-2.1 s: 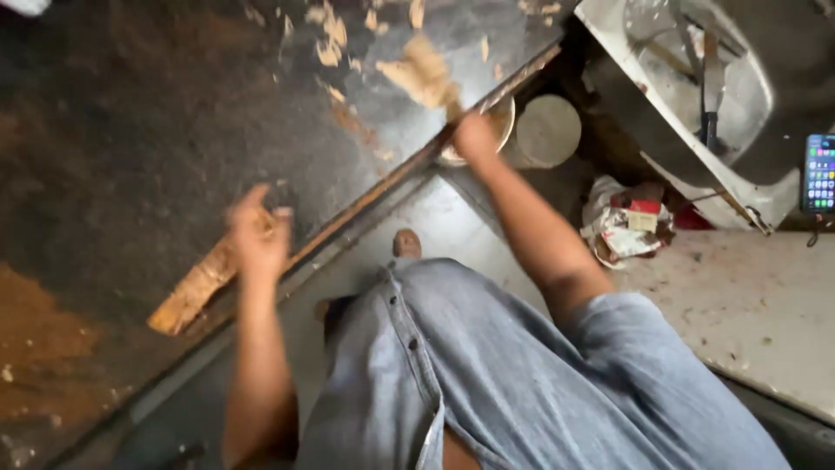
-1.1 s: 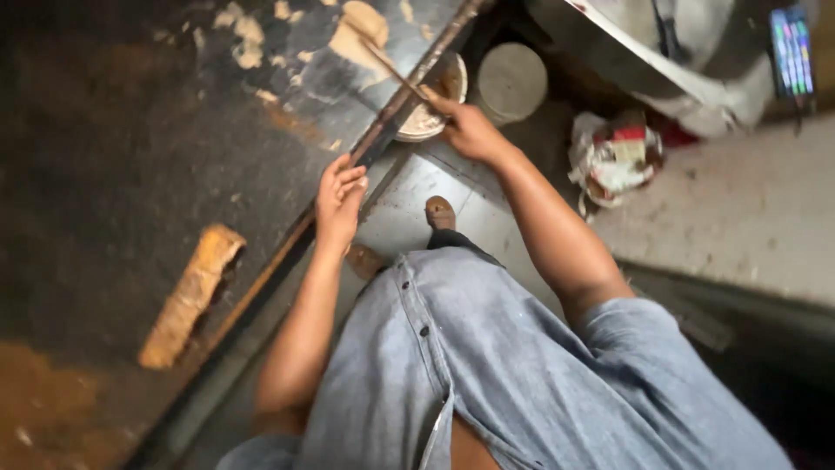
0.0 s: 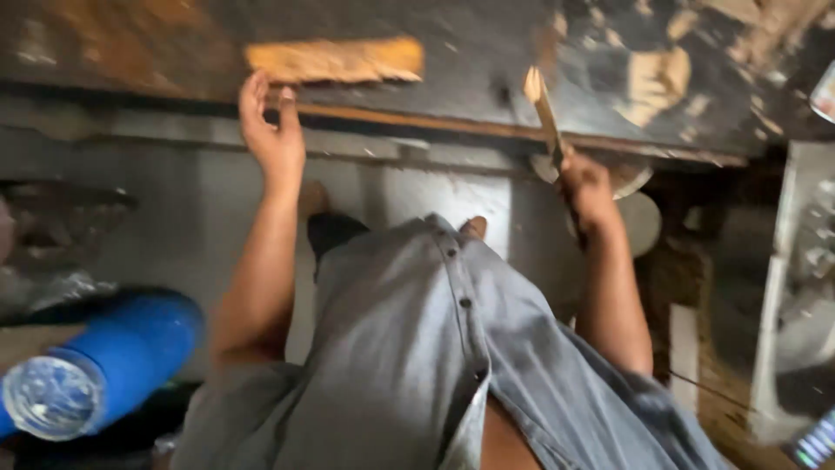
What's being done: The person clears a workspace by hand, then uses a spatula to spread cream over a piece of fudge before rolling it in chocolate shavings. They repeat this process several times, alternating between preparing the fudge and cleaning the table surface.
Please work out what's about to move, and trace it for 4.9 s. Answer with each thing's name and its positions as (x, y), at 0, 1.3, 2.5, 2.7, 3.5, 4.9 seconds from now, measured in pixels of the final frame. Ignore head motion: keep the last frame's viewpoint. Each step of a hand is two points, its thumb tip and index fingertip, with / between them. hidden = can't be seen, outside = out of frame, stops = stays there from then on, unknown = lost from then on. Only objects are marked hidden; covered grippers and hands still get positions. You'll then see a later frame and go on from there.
long metal spatula with black handle: (558, 150) (460, 74) (348, 99) (412, 91) (378, 69) (566, 33)
long strip of chocolate-topped fudge: (335, 60) (362, 5) (367, 1) (349, 3) outside outside
left hand: (287, 92)/(259, 72) (263, 2)/(277, 5) outside/(272, 0) outside/(255, 1) outside outside
right hand: (566, 161)/(557, 168) (433, 62)/(435, 46) (321, 97)/(323, 79) (388, 90)/(389, 79) (350, 72)/(351, 44) outside

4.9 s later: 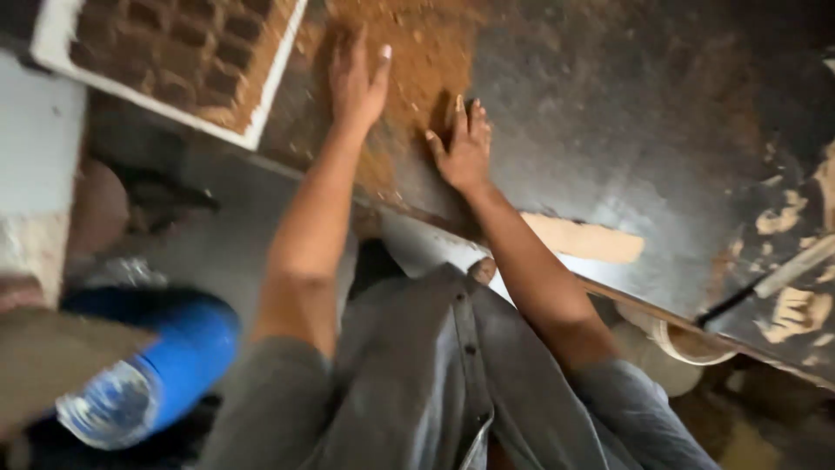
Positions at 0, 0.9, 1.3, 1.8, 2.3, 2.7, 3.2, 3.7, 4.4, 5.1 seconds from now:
long metal spatula with black handle: (765, 286) (765, 286) (765, 286) (765, 286) (765, 286) (765, 286) (765, 286) (765, 286) (713, 296) (692, 298)
long strip of chocolate-topped fudge: (574, 238) (574, 238) (561, 263) (618, 258) (642, 264) (643, 278) (681, 254) (669, 215) (810, 296) outside
left hand: (387, 55)/(361, 24) (375, 126)/(386, 101) (475, 226)/(478, 235) (489, 211)/(499, 232) (523, 226)/(511, 225) (537, 217)/(523, 214) (544, 216)/(540, 197) (560, 181)/(539, 177) (622, 245)/(630, 214) (711, 317)/(734, 293)
right hand: (431, 131)/(463, 95) (499, 136)/(494, 128) (633, 269)/(620, 251) (519, 261)/(549, 229) (668, 271)/(686, 260) (655, 262)/(667, 258) (651, 261)/(680, 242) (643, 215)/(654, 223) (723, 309)/(742, 308) (699, 320)/(723, 308)

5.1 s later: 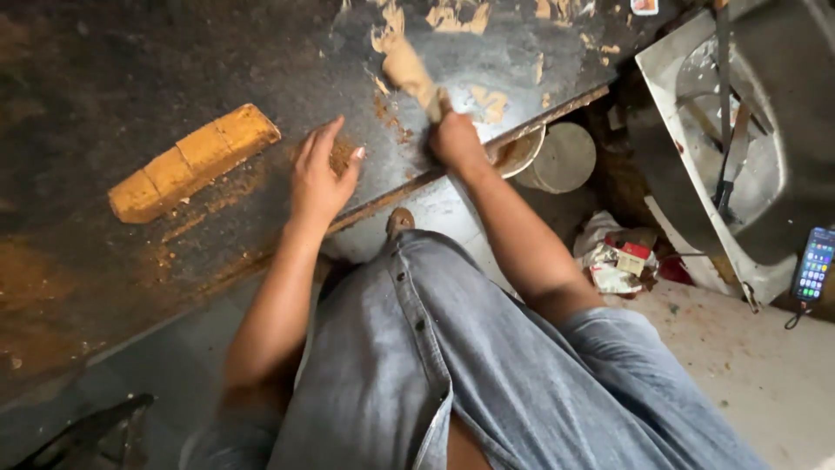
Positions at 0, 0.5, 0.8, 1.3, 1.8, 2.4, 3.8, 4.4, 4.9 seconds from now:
long metal spatula with black handle: (437, 107) (508, 59) (428, 125) (429, 139) (512, 139) (514, 123) (250, 113) (119, 150) (85, 178)
long strip of chocolate-topped fudge: (193, 163) (193, 163) (193, 163) (193, 163) (193, 163) (193, 163) (144, 137) (181, 128) (203, 123)
left hand: (357, 152)/(339, 118) (328, 155)/(309, 124) (321, 153)/(304, 119) (340, 156)/(331, 121) (364, 169)/(359, 135) (310, 172)/(293, 140) (126, 185)/(122, 168) (116, 187)/(123, 166) (99, 184)/(123, 164)
right hand: (442, 125)/(445, 96) (498, 88)/(511, 73) (436, 139)/(425, 114) (444, 151)/(445, 153) (515, 169)/(513, 158) (517, 131)/(517, 127) (335, 125)/(334, 114) (266, 159)/(270, 146) (263, 168)/(265, 161)

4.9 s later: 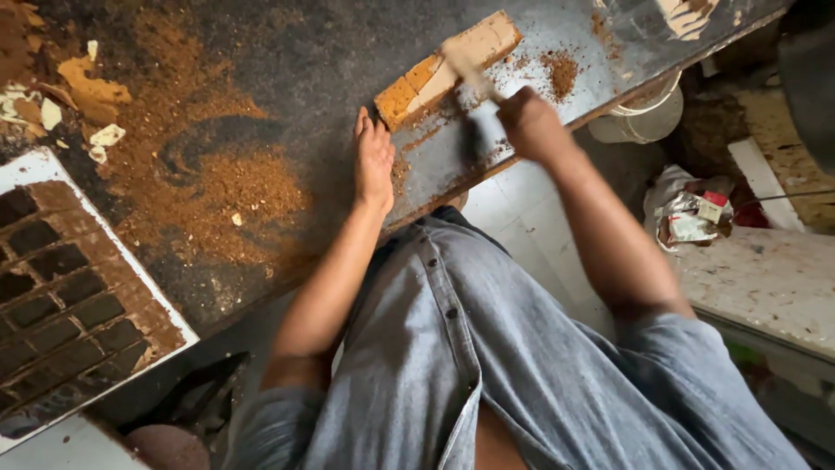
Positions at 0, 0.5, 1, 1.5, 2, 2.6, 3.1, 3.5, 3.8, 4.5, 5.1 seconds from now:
long metal spatula with black handle: (498, 99) (448, 132) (450, 157) (528, 77) (507, 72) outside outside stops
long strip of chocolate-topped fudge: (446, 69) (453, 64) outside outside outside outside outside outside outside outside (394, 6)
left hand: (364, 122)/(363, 107) (343, 125)/(365, 108) (315, 128)/(369, 111) (295, 121)/(352, 105) (294, 108)/(337, 105) (273, 74)/(267, 61) (147, 140)/(139, 112) (129, 182)/(129, 149) (149, 164)/(128, 139) (212, 109)/(201, 76) (344, 51)/(332, 71)
right hand: (498, 114)/(497, 108) (453, 151)/(442, 132) (462, 179)/(449, 161) (523, 92)/(524, 81) (524, 78)/(516, 61) outside (200, 148)/(159, 86) (185, 124)/(152, 104) (228, 77)/(237, 76) (326, 69)/(333, 41) outside

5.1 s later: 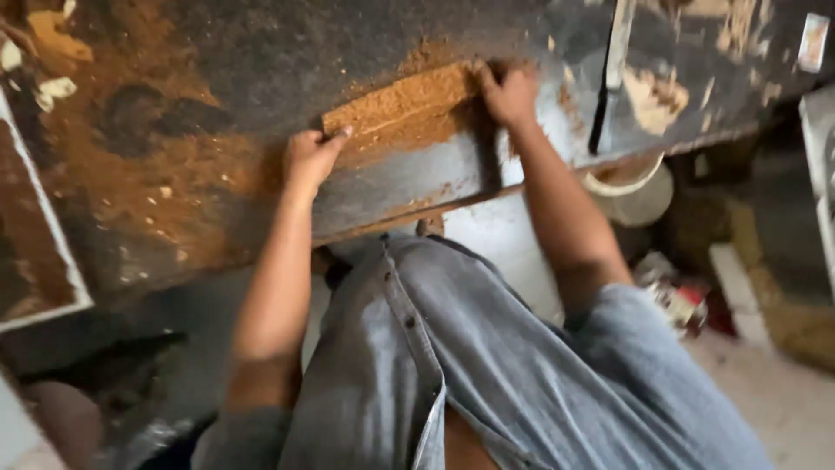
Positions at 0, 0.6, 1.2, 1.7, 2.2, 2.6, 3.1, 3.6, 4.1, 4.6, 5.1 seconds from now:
long strip of chocolate-topped fudge: (402, 102) (404, 155) (194, 192) outside outside outside stops
left hand: (346, 135)/(332, 149) (365, 191)/(317, 167) (171, 205)/(154, 180) outside outside outside outside outside outside (68, 248)/(55, 200) (196, 209)/(165, 172)
right hand: (479, 70)/(494, 63) (462, 146)/(467, 91) (289, 164)/(264, 135) outside outside outside (54, 112)/outside (20, 155)/(40, 117) (179, 159)/(221, 136) (276, 172)/(297, 153) (345, 168)/(373, 146)

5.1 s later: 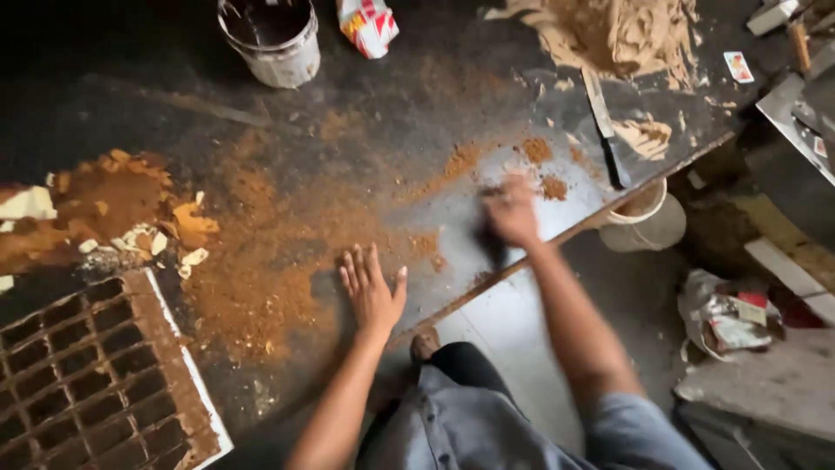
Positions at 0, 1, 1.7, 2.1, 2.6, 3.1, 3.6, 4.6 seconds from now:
left hand: (396, 264)/(364, 239) (426, 242)/(382, 218) (412, 240)/(369, 219) (372, 197)/(350, 173) (374, 173)/(340, 153) (335, 235)/(290, 227) (336, 227)/(290, 218) (271, 229)/(251, 215)
right hand: (490, 198)/(509, 172) (496, 71)/(509, 34) (398, 169)/(392, 144) (372, 190)/(351, 188) (423, 194)/(405, 174) (316, 156)/(334, 118) (314, 117)/(331, 84) (303, 237)/(295, 209)

